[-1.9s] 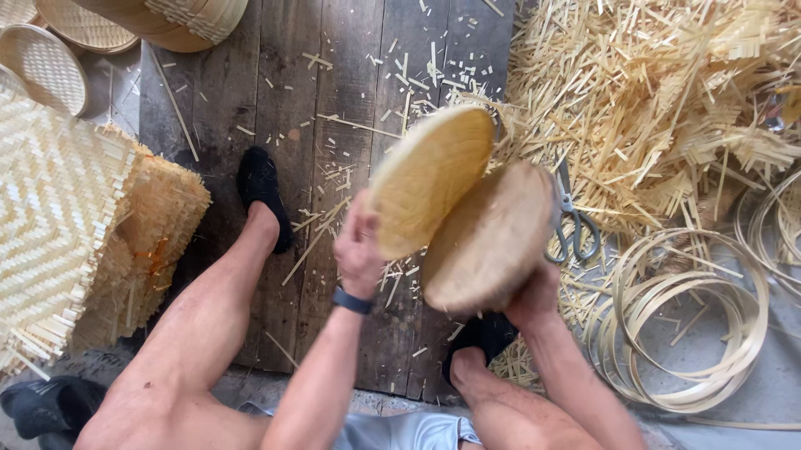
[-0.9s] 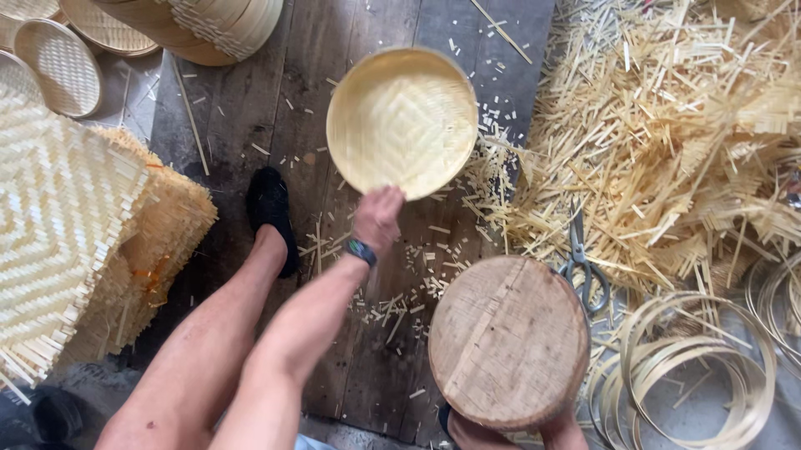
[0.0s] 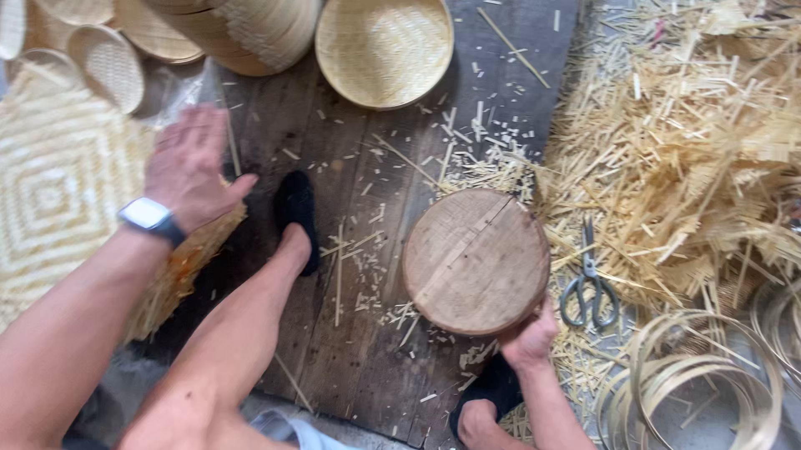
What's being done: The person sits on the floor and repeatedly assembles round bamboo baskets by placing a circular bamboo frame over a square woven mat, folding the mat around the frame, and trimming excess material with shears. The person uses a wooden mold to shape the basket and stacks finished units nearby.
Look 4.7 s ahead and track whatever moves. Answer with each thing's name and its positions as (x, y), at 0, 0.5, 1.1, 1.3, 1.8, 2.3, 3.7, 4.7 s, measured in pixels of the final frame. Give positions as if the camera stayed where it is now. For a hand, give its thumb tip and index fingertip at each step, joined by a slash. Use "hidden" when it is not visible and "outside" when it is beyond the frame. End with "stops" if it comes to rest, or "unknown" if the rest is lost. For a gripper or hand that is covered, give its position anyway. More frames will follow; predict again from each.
round wooden mold: (476, 261) (407, 343) (407, 343) (407, 343) hidden hidden hidden hidden
woven bamboo mat: (53, 198) (39, 196) outside (349, 190) (472, 270) (469, 266) (466, 261) (472, 259)
circular bamboo hoop: hidden hidden hidden hidden hidden hidden (723, 423) (755, 441)
left hand: (249, 181)/(215, 108) (160, 246)/(133, 238) (58, 222)/(58, 224) (343, 286)/(346, 297) (405, 258)/(385, 237) (393, 249)/(384, 243) (401, 253)/(389, 237) (636, 369)/(668, 312)
right hand: (547, 293)/(517, 270) (488, 330)/(478, 331) (504, 331)/(494, 328) (543, 317)/(515, 311) (526, 307)/(530, 303) (467, 305)/(488, 272) (638, 374)/(665, 375) outside

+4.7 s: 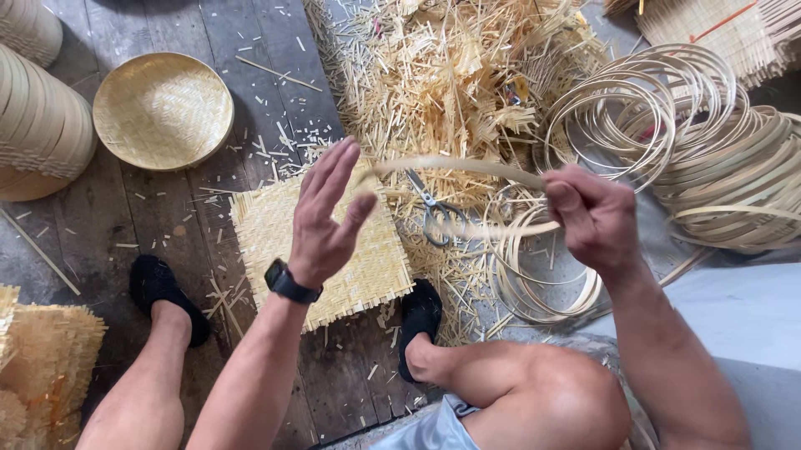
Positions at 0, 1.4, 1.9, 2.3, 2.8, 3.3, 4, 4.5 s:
circular bamboo hoop: (461, 198) (406, 317) (370, 275) (334, 255) (333, 250) (314, 241) (315, 245) (319, 246)
left hand: (365, 199)/(353, 154) (292, 220)/(319, 276) (297, 231)/(312, 237) (223, 230)/(248, 234) (231, 233)/(240, 253) (246, 264)/(237, 260) (255, 276)/(244, 273) (259, 275)/(253, 272)
right hand: (548, 185)/(534, 183) (322, 269)/(359, 251) (364, 188)/(379, 180) (409, 184)/(390, 196) (404, 177)/(399, 199) (374, 224)/(372, 202) (377, 228)/(380, 218) (380, 228)/(381, 219)

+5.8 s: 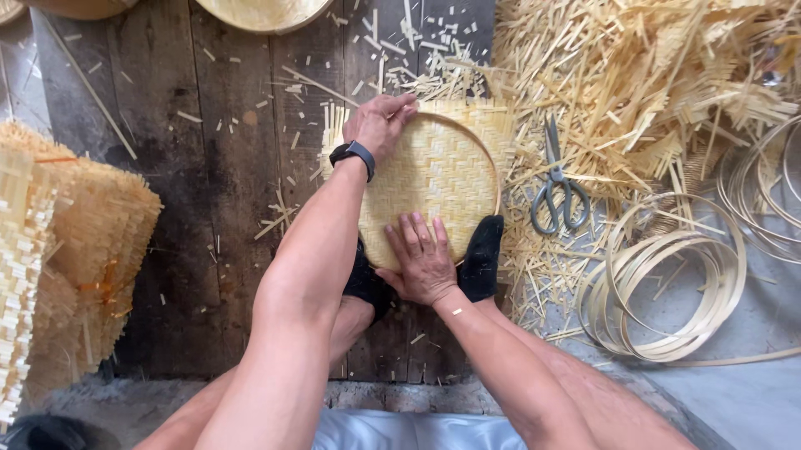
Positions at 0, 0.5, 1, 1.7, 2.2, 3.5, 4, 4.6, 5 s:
round wooden mold: hidden hidden hidden hidden hidden hidden (434, 189) (426, 224) (424, 234)
woven bamboo mat: (423, 188) (423, 197) (423, 203) (426, 211) (424, 210) (411, 211) (434, 220) (426, 225) (425, 234)
circular bamboo hoop: (423, 191) (423, 199) (423, 204) (426, 211) (424, 211) (410, 212) (434, 208) (426, 224) (424, 234)
left hand: (416, 112)/(418, 101) (416, 110)/(410, 121) (414, 112)/(408, 122) (365, 119)/(354, 113) (358, 144)/(361, 171) (320, 184)/(330, 195) (286, 166)/(327, 165) (410, 229)/(363, 204) (401, 247)/(375, 207)
right hand: (383, 271)/(391, 226) (453, 120)/(448, 126) (482, 131)/(475, 164) (395, 114)/(413, 132) (383, 120)/(407, 136) (493, 226)/(505, 214) (585, 190)/(535, 179) (449, 223)/(463, 181) (445, 242)/(451, 203)

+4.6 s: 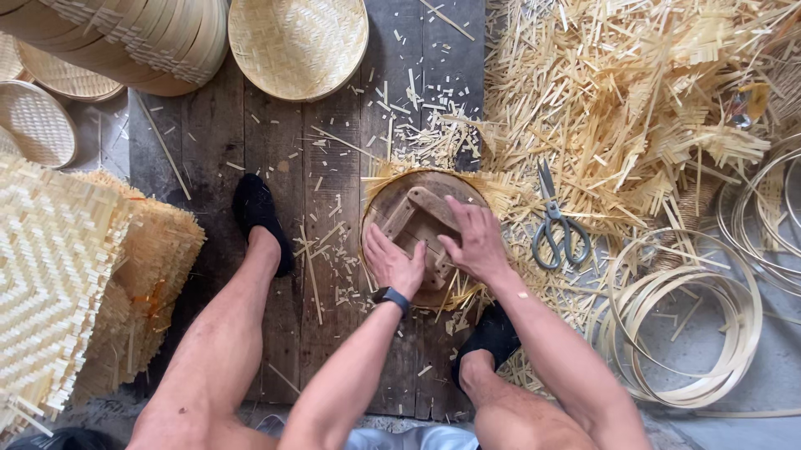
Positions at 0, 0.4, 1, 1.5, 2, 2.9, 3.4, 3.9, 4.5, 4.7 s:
gray metal shears: (553, 214) (553, 214) (554, 227) (504, 222) (498, 219) (490, 213) (492, 216) (489, 213) (493, 213) (503, 223)
left hand: (412, 243)/(371, 222) (406, 260)/(381, 223) (473, 253)/(430, 209) (466, 256)/(438, 205) (460, 267)/(447, 211) (430, 287)/(459, 244) (468, 269)/(434, 228) (449, 290)/(441, 236) (419, 301)/(437, 252) (449, 268)/(415, 224)
right hand: (446, 236)/(454, 197) (444, 254)/(447, 218) (547, 269)/(565, 251) (507, 243)/(534, 226) (504, 234)/(528, 227) (497, 229)/(521, 218) (496, 233)/(521, 221) (499, 228)/(519, 219) (516, 219)/(520, 217) (515, 236)/(535, 229)

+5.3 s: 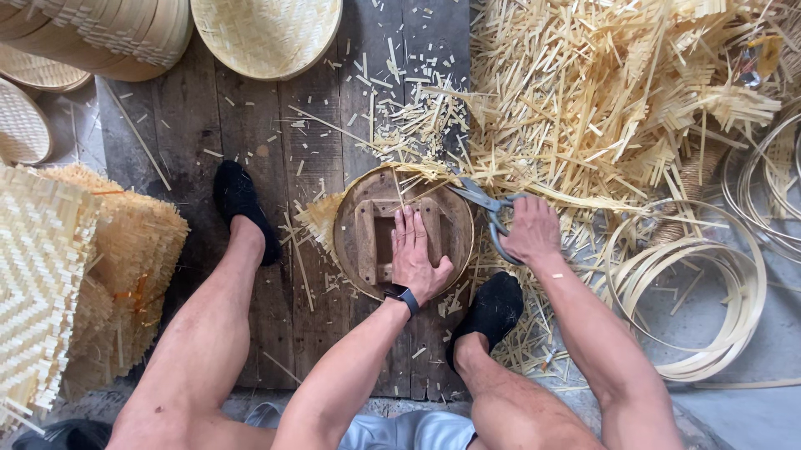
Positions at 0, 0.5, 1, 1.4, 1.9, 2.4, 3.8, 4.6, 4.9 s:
gray metal shears: (492, 206) (487, 199) (480, 205) (490, 213) (483, 203) (485, 202) (556, 193) (565, 193) (565, 193)
left hand: (442, 260)/(414, 211) (437, 272)/(423, 217) (422, 281)/(430, 228) (447, 245)/(400, 220) (446, 258)/(413, 217) (441, 276)/(423, 223) (401, 295)/(428, 253) (432, 183)/(426, 177) (435, 178)/(422, 170)
right hand: (494, 223)/(516, 212) (490, 216)/(514, 205) (497, 211)/(510, 199) (499, 225)/(523, 219) (501, 210)/(516, 209) (497, 215)/(515, 207) (544, 189)/(551, 197) (468, 241)/(473, 239) (470, 239)/(475, 238)

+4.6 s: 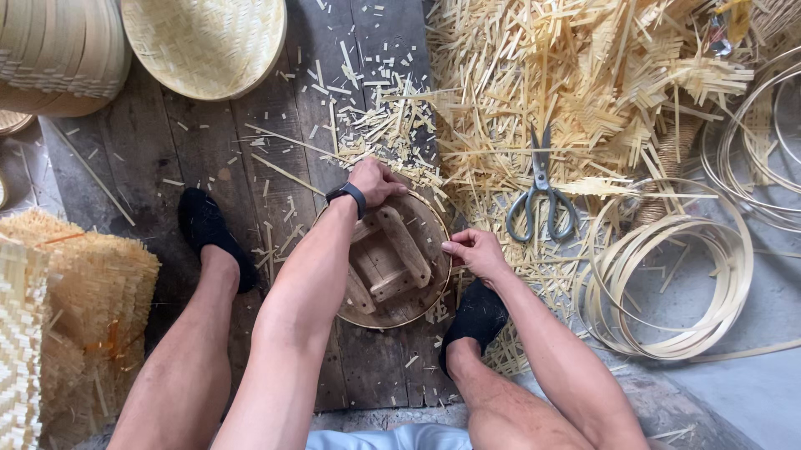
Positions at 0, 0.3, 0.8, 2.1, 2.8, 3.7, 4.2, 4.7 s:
round wooden mold: (384, 256) (385, 253) (382, 252) (375, 230) (465, 267) (419, 248) (402, 241) (402, 241)
woven bamboo mat: (384, 256) (384, 254) (380, 255) (368, 239) (313, 210) (370, 219) (355, 138) (194, 17)
circular bamboo hoop: (384, 256) (384, 254) (380, 255) (368, 239) (313, 210) (370, 219) (355, 138) (194, 17)
left hand: (402, 189)/(396, 183) (405, 184)/(390, 176) (321, 225)/(318, 226) (337, 285)/(326, 284) (237, 244)/(262, 226) (463, 251)/(432, 215) (347, 231)/(362, 216) (240, 100)/(249, 81)
right hand: (446, 245)/(451, 242) (448, 243)/(453, 241) (445, 258)/(451, 256) (401, 247)/(410, 220) (530, 259)/(490, 222) (480, 253)/(458, 266) (481, 258)/(463, 263) (488, 269)/(471, 274)

